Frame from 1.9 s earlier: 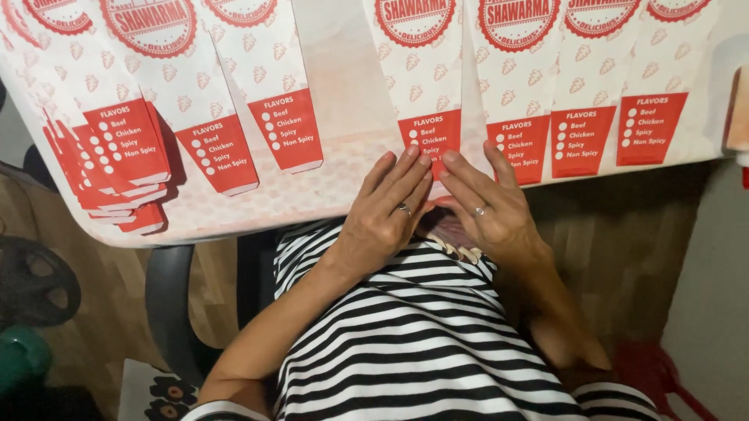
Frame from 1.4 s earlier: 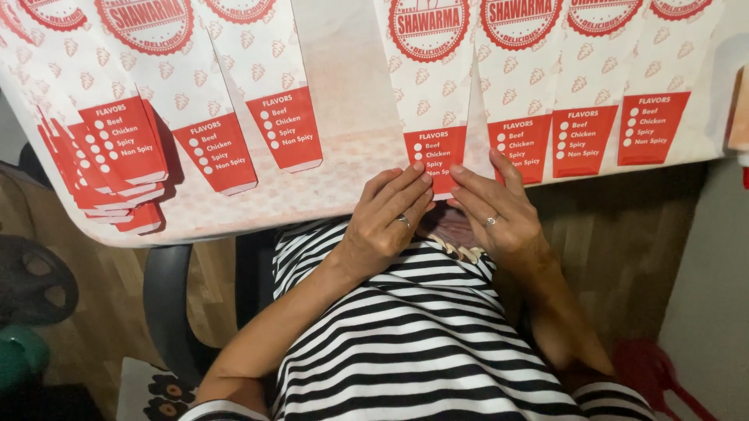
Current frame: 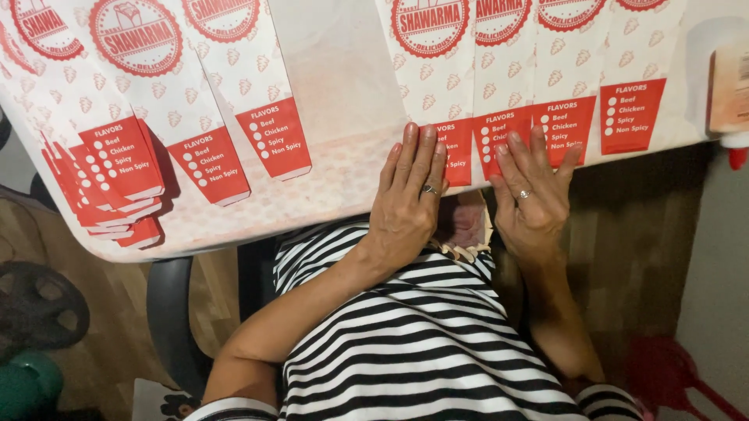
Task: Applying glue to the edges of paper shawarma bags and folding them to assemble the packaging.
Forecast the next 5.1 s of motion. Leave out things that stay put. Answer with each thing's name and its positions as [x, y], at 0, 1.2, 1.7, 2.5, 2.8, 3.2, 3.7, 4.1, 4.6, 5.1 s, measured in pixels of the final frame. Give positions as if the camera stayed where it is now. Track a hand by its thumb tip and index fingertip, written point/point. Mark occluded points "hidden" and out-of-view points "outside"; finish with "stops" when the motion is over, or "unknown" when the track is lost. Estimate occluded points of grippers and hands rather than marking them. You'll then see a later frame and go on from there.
red and white shawarma bag: [250, 74] [244, 80] [327, 106] [374, 104] [373, 104] [373, 102] [375, 102] [377, 100] [379, 101] [371, 103]
left hand: [447, 178]/[444, 144] [290, 129]/[251, 95] [349, 170]/[332, 132] [382, 196]/[373, 168] [392, 207]/[379, 176] [391, 207]/[386, 190] [389, 197]/[385, 189] [375, 195]/[384, 170] [379, 200]/[389, 169] [266, 163]/[256, 134]
right hand: [490, 173]/[497, 147] [531, 163]/[547, 136] [373, 164]/[378, 128] [399, 139]/[402, 119] [399, 128]/[404, 112] [397, 201]/[394, 188] [395, 192]/[402, 189] [415, 183]/[406, 181] [432, 191]/[426, 170] [383, 201]/[382, 177]

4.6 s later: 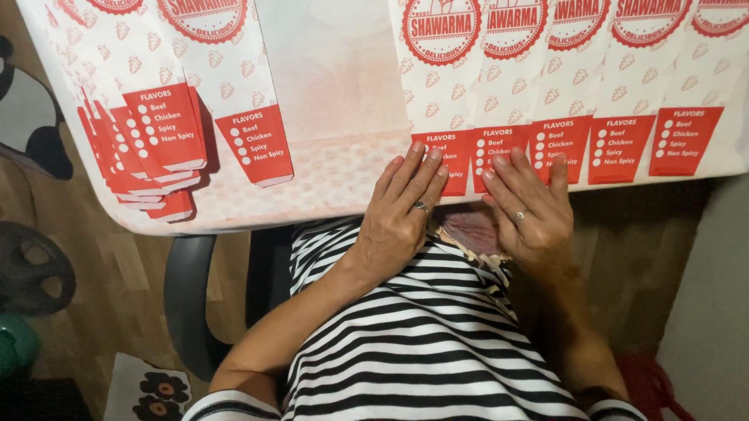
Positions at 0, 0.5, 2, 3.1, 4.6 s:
red and white shawarma bag: [233, 76] [233, 76] [359, 102] [373, 108] [379, 107]
left hand: [433, 198]/[448, 168] [331, 148]/[325, 117] [387, 214]/[374, 176] [376, 213]/[374, 187] [392, 205]/[387, 179]
right hand: [484, 194]/[483, 173] [439, 199]/[443, 175] [386, 204]/[382, 181] [385, 212]/[376, 189] [430, 195]/[429, 177]

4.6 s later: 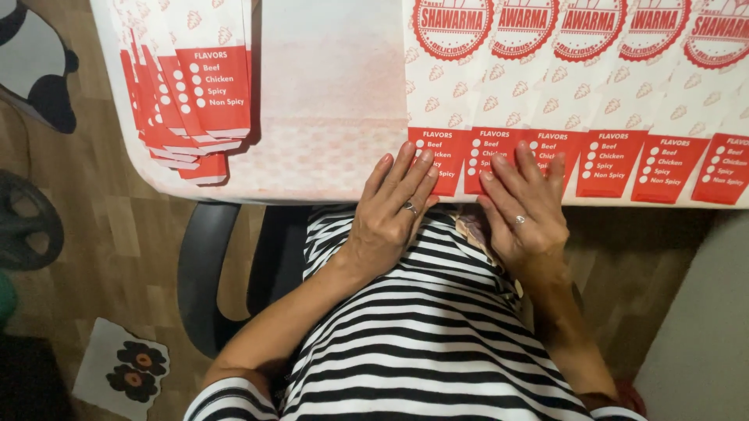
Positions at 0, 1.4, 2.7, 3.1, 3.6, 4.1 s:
red and white shawarma bag: [211, 32] [218, 36] [374, 106] [367, 99] stops
left hand: [438, 196]/[439, 168] [243, 109]/[225, 83] [360, 208]/[360, 201] [363, 204]/[363, 193] [359, 197]/[357, 193] [356, 187]/[356, 185]
right hand: [479, 191]/[482, 171] [432, 196]/[431, 174] [370, 211]/[375, 202] [376, 198]/[378, 196] [374, 198]/[378, 196] [378, 188]/[386, 190]

